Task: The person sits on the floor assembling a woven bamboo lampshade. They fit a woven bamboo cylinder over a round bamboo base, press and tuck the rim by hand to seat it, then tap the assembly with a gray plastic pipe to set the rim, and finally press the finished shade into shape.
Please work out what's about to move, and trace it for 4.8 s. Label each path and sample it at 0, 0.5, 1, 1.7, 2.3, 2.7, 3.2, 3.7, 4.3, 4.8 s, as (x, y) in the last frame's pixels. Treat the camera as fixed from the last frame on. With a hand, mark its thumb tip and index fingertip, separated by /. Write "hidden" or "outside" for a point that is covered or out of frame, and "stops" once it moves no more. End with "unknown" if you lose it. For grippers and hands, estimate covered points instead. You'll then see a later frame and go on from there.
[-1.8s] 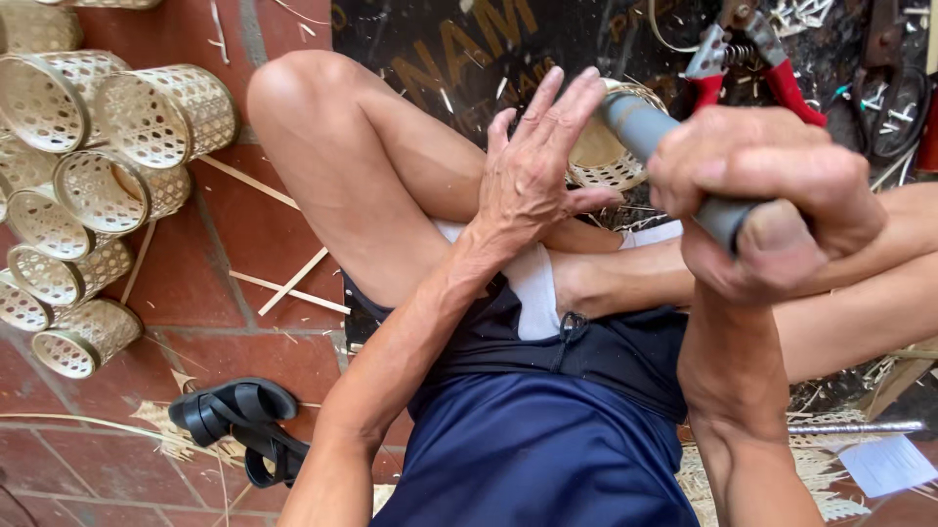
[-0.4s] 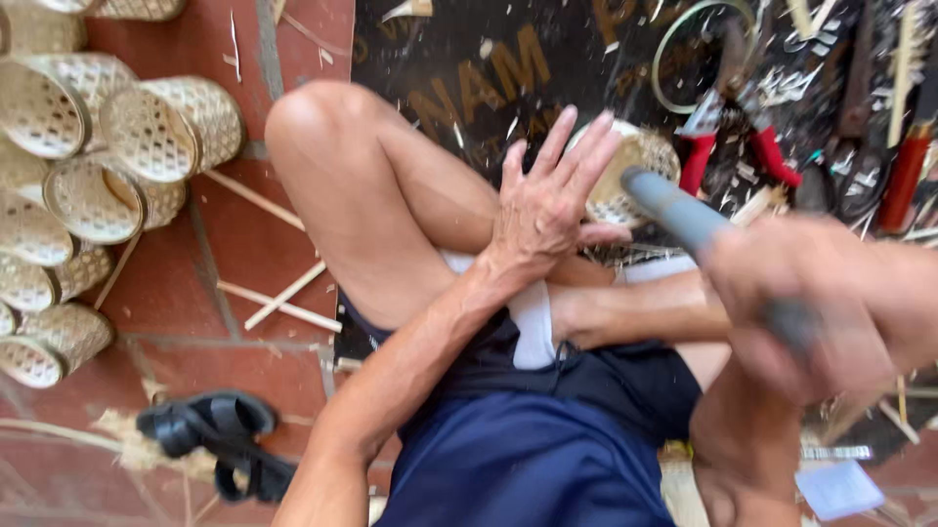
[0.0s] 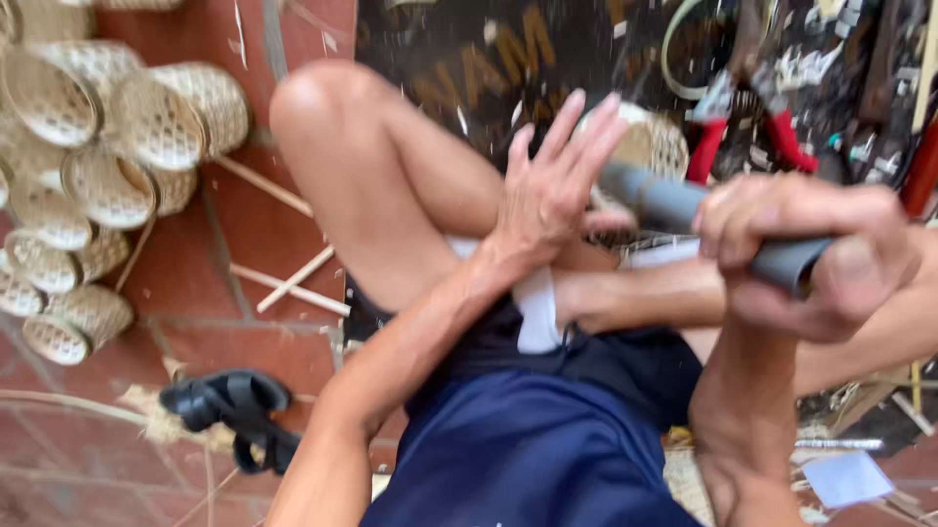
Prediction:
woven bamboo lampshade: (639, 155) (574, 151) (547, 173) (547, 188) (500, 210) (513, 206) (519, 207) (471, 166) (441, 167) (428, 136)
gray plastic pipe: (706, 220) (816, 206) (724, 190) (804, 120) (646, 160) stops
left hand: (625, 216)/(619, 114) (471, 140)/(551, 107) (438, 154)/(555, 132) (433, 220)/(515, 133) (419, 168)/(461, 120) (493, 264)/(492, 250) (493, 274)/(501, 260) (443, 237)/(434, 214) (439, 221)/(417, 211) (385, 158)/(371, 129)
right hand: (729, 263)/(777, 227) outside/(931, 266) (830, 256)/(788, 198) (927, 129)/(908, 26) (562, 258)/(582, 234) (537, 258)/(546, 250) (532, 267)/(537, 260) (511, 212)/(535, 187) (477, 215)/(491, 200) (479, 141)/(491, 128)

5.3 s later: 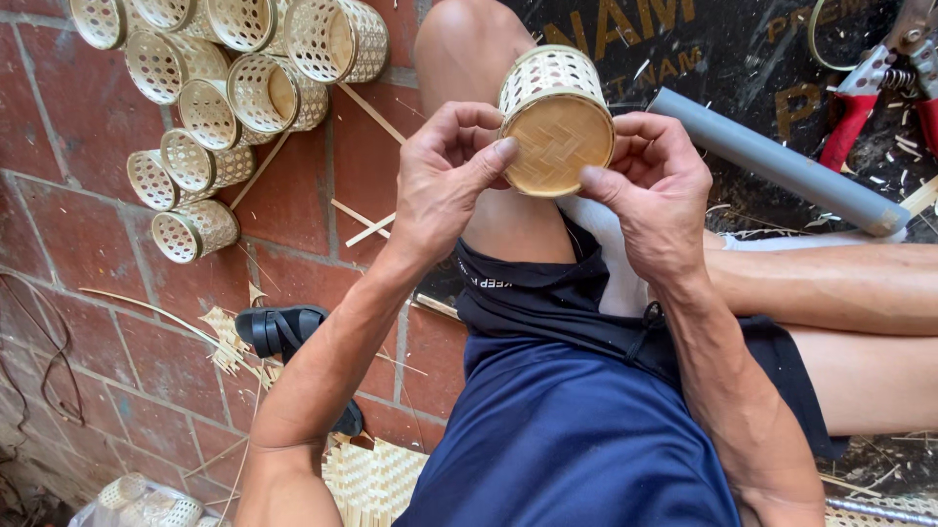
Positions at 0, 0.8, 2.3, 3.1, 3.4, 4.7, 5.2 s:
woven bamboo lampshade: (555, 122) (566, 86) (599, 125) (732, 329) (731, 330) (596, 305) (580, 199)
left hand: (510, 141)/(506, 120) (541, 146)/(514, 121) (582, 159)/(539, 83) (672, 364)/(680, 236) (673, 375)/(673, 229) (611, 300)/(647, 222) (572, 136)/(653, 117)
right hand: (592, 166)/(612, 125) (587, 140)/(617, 82) (603, 155)/(642, 105) (811, 245)/(781, 215) (834, 251)/(797, 218) (726, 243)/(725, 217) unknown

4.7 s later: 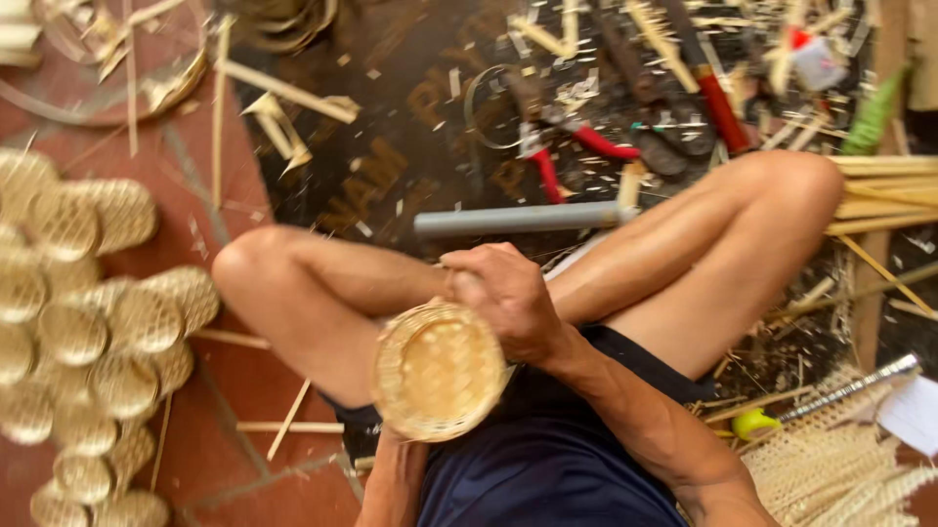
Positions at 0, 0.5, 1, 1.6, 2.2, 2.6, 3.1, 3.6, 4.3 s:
woven bamboo lampshade: (438, 369) (390, 300) (430, 258) (409, 246) (459, 257) (486, 317) (479, 331) (469, 343) (433, 384)
white glue bottle with red nozzle: hidden hidden hidden outside (515, 280) (441, 312) (449, 320) (505, 326) hidden
left hand: (435, 361)/(447, 286) (346, 267)/(410, 218) (341, 262)/(413, 213) (350, 248)/(419, 203) (345, 266)/(432, 191) (367, 308)/(468, 235) (371, 337)/(461, 248) (413, 415)/(419, 258) (340, 451)/(382, 284)

